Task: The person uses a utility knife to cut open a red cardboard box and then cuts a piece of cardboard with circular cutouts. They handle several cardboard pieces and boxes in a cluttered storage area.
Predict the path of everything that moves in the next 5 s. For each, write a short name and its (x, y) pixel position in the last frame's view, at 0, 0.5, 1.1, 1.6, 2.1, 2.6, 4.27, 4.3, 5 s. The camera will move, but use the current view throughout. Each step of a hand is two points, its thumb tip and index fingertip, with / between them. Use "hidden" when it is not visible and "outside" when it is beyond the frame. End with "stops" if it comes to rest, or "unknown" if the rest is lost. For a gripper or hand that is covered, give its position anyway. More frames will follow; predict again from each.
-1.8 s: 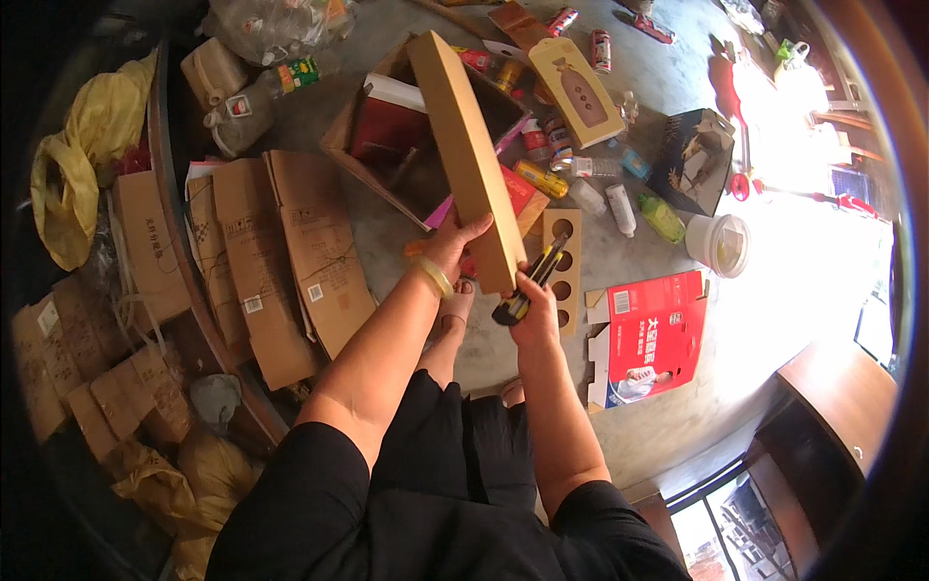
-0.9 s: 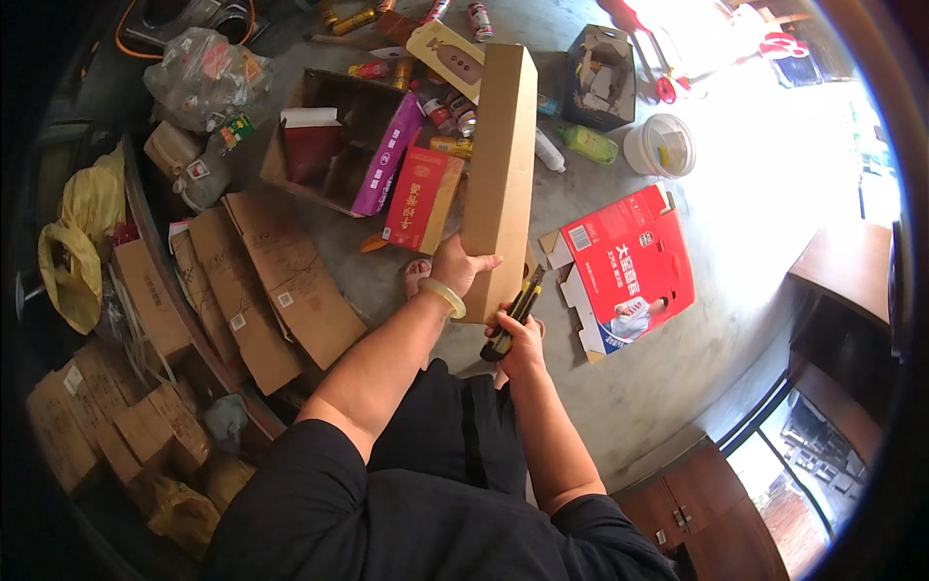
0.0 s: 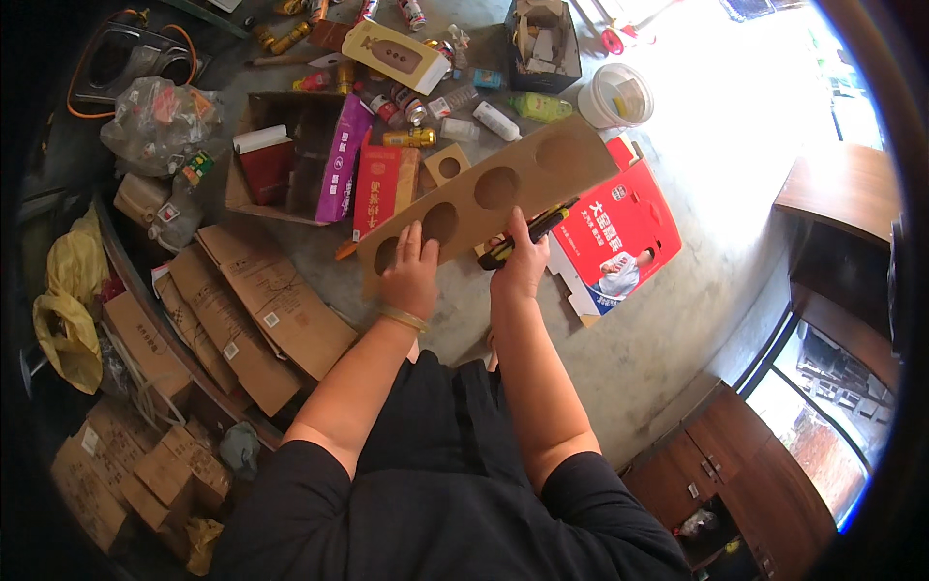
black and yellow utility knife: (528, 235) (526, 251) (521, 255) (537, 245) (549, 219) (564, 225) (550, 236) (546, 238) (538, 236)
brown cardboard insert with four holes: (482, 200) (482, 217) (474, 222) (462, 202) (434, 222) (438, 232) (461, 268) (462, 266) (475, 269)
left hand: (429, 257)/(432, 245) (445, 256)/(420, 213) (455, 245)/(436, 208) (438, 238)/(417, 202) (427, 234)/(426, 202) (449, 254)/(454, 215) (450, 224)/(441, 208) (448, 222)/(440, 206) (465, 214)/(456, 201)
right hand: (517, 212)/(523, 213) (516, 227)/(520, 215) (499, 255)/(509, 238) (513, 254)/(522, 239) (520, 232)/(543, 210) (532, 240)/(549, 215) (529, 245)/(539, 233) (526, 248)/(537, 236) (511, 241)/(517, 225)

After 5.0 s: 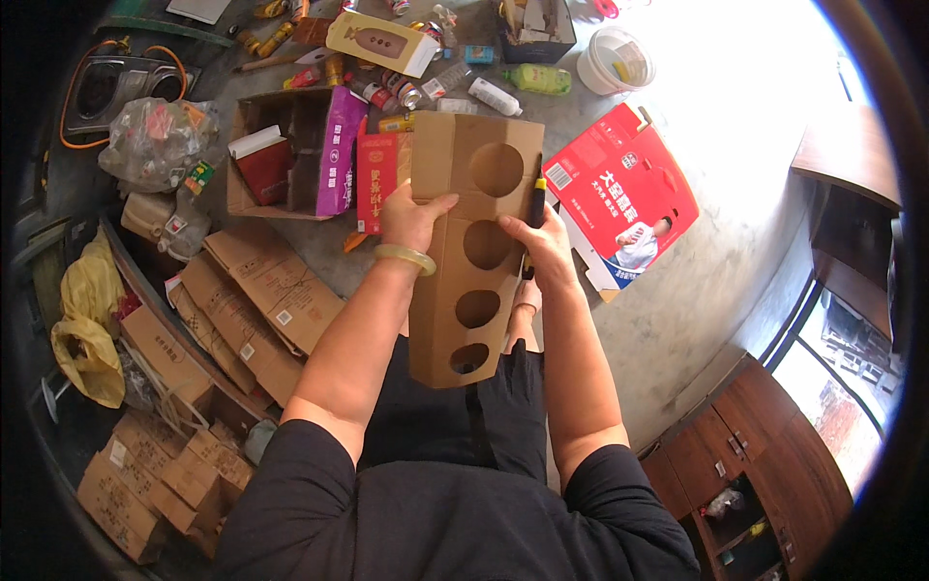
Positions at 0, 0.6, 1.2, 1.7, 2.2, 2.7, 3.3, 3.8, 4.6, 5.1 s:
black and yellow utility knife: (536, 212) (567, 214) (551, 229) (570, 222) (551, 234) (550, 233) (548, 244) (530, 283) (593, 255) (620, 255)
brown cardboard insert with four holes: (470, 253) (487, 248) (468, 217) (480, 214) (465, 197) (468, 193) (469, 215) (462, 234) (552, 212) (588, 210)
left hand: (454, 196)/(445, 183) (470, 246)/(474, 224) (453, 240)/(455, 217) (458, 232)/(470, 202) (450, 206)/(453, 180) (445, 192)/(451, 176) (442, 208)/(455, 197) (448, 204)/(455, 190) (491, 232)/(486, 235) (533, 238)/(528, 239)
right hand: (505, 220)/(513, 202) (537, 216)/(541, 199) (526, 236)/(528, 226) (534, 251)/(523, 223) (525, 259)/(518, 239) (526, 253)/(519, 236) (522, 280)/(508, 253) (509, 308)/(499, 289) (571, 256)/(574, 251) (602, 251)/(607, 245)

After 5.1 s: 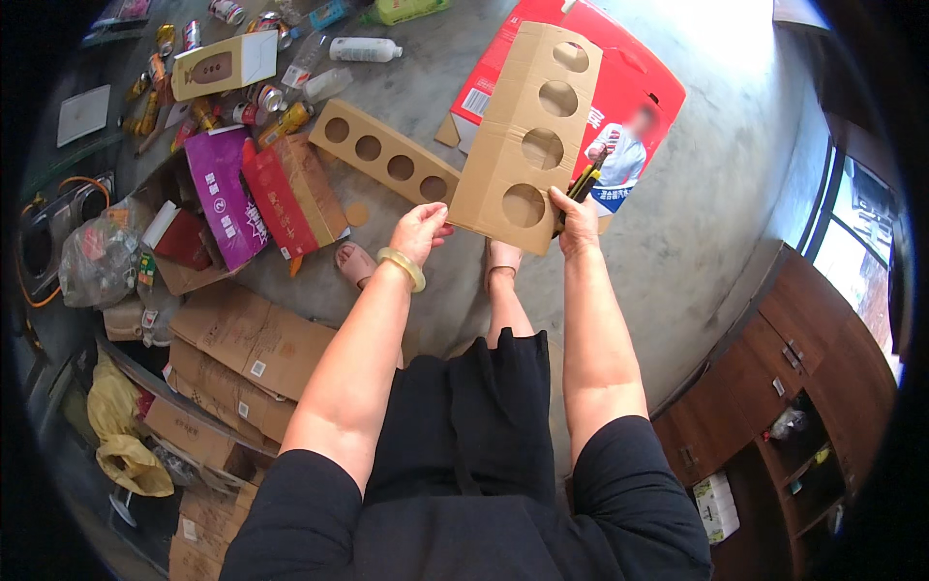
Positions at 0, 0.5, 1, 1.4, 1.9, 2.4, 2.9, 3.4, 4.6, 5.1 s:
black and yellow utility knife: (581, 186) (580, 196) (459, 208) (425, 213) (419, 202) (422, 195) (420, 206) (403, 214) (376, 307) (535, 283)
brown cardboard insert with four holes: (527, 134) (542, 104) stops
brown cardboard insert with four holes: (386, 157) (386, 157) (386, 157) (386, 157) (386, 157) (386, 157) (372, 167) (377, 162) (320, 245) (305, 271)
left hand: (443, 208)/(445, 207) (441, 215)/(441, 216) (392, 238)/(393, 235) (367, 246)/(368, 242) (376, 233)/(377, 223) (362, 243)/(364, 236) (358, 253)/(358, 244) (359, 246)/(361, 237) (324, 268)/(332, 249) (310, 345)/(283, 296)
right hand: (553, 189)/(559, 177) (556, 200)/(566, 196) (449, 225)/(459, 215) (430, 229)/(435, 214) (420, 219)/(422, 199) (419, 212)/(423, 199) (414, 225)/(418, 215) (403, 231)/(409, 219) (372, 337)/(384, 321) (468, 340)/(492, 302)

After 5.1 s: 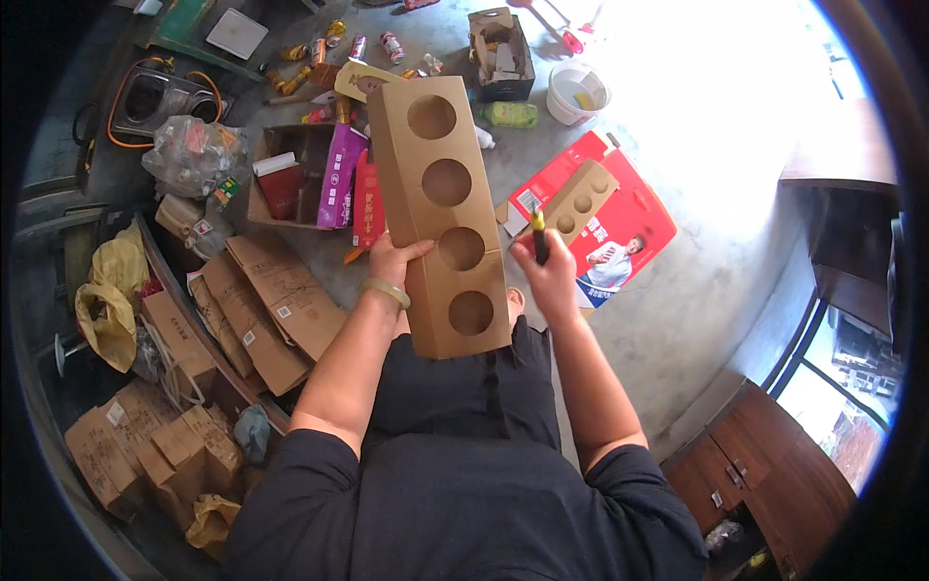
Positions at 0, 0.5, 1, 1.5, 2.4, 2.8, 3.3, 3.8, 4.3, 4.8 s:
black and yellow utility knife: (540, 237) (506, 220) (406, 236) (356, 279) (221, 277) (254, 264) (353, 243) (350, 293) (316, 338) (254, 424)
brown cardboard insert with four holes: (440, 215) (434, 238) (359, 235) (321, 264) (315, 293) (323, 286) (306, 194) (294, 190) (235, 149) (250, 199)
left hand: (429, 243)/(421, 221) (412, 273)/(410, 242) (316, 287)/(324, 256) (209, 261)/(218, 217) (188, 309)/(188, 263) (190, 329)/(199, 276) (219, 312)/(226, 265) (211, 298)/(230, 257) (209, 373)/(214, 319) (222, 407)/(249, 353)
right hand: (511, 249)/(522, 244) (466, 239)/(473, 222) (355, 272)/(363, 238) (317, 327)/(323, 285) (189, 336)/(225, 208) (211, 297)/(234, 198) (306, 230)/(333, 206) (317, 321)/(328, 295) (281, 358)/(287, 308) (247, 456)/(231, 364)

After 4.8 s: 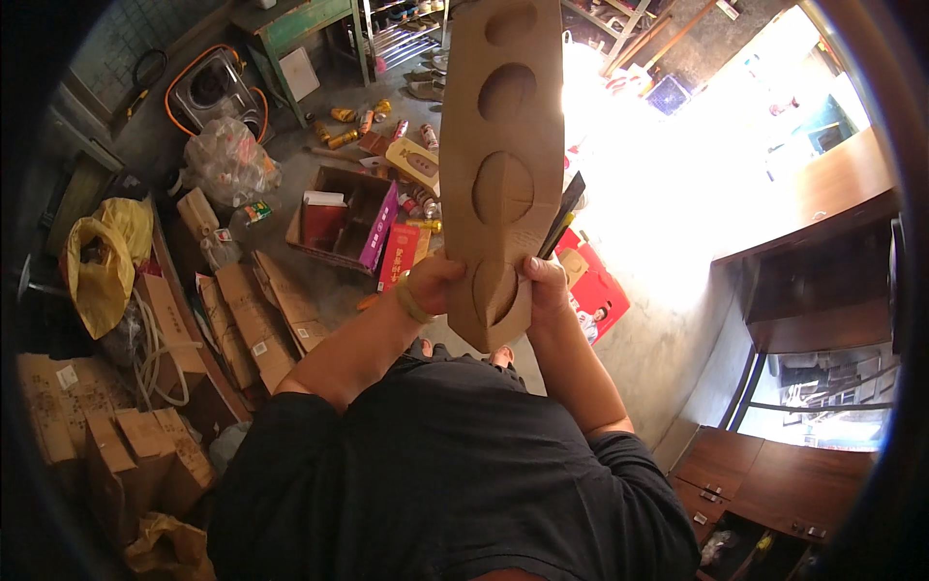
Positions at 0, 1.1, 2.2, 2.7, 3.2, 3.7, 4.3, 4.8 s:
black and yellow utility knife: (560, 224) (559, 225) (573, 322) (586, 340) (600, 340) (586, 334) (544, 289) (458, 287)
brown cardboard insert with four holes: (502, 163) (494, 205) (530, 288) (558, 312) (575, 313) (571, 306) stops
left hand: (459, 261)/(494, 230) (462, 234)/(482, 220) (520, 291)/(511, 288) (531, 308)/(518, 303) (543, 308)/(534, 308) (554, 306)/(546, 307) (518, 297)/(513, 298) (426, 285)/(424, 287)
right hand: (529, 257)/(494, 226) (532, 248)/(514, 222) (561, 315)/(560, 309) (579, 330)/(580, 327) (593, 331)/(595, 328) (576, 337)/(579, 334) (536, 296)/(535, 293) (449, 293)/(450, 292)

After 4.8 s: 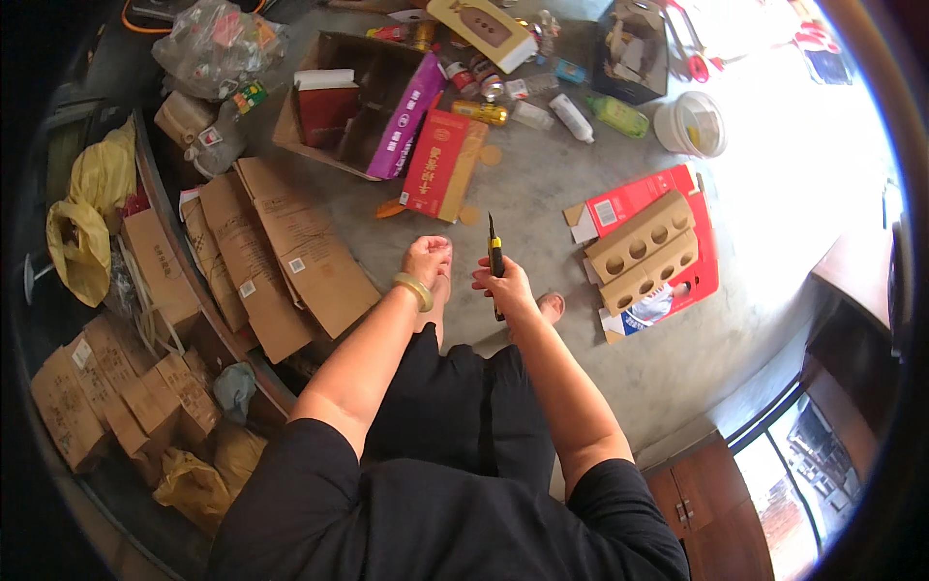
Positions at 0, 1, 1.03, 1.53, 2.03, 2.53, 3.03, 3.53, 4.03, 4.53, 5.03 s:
black and yellow utility knife: (496, 261) (455, 207) (457, 209) (479, 219) (471, 212) (474, 203) (512, 219) (528, 220) (526, 219) (543, 206) (555, 199)
red and gold cardboard box: (443, 166) (443, 166) (443, 166) (443, 166) (447, 165) (448, 165) (465, 209) (483, 221) (487, 221) (493, 208) (503, 197)
left hand: (449, 245)/(447, 242) (409, 210)/(403, 203) (412, 211)/(406, 203) (429, 204)/(413, 185) (423, 207)/(404, 185) (423, 199)/(408, 186) (449, 220)/(435, 192) (470, 210)/(465, 178) (490, 217)/(489, 188) (475, 215)/(464, 176) (477, 200)/(465, 169)
right hand: (479, 273)/(482, 264) (440, 216)/(444, 210) (441, 215)/(447, 211) (465, 225)/(473, 222) (457, 217)/(467, 209) (461, 212)/(472, 205) (496, 228)/(506, 226) (511, 228)/(522, 229) (514, 223)/(528, 230) (528, 208)/(542, 220) (538, 200)/(547, 213)

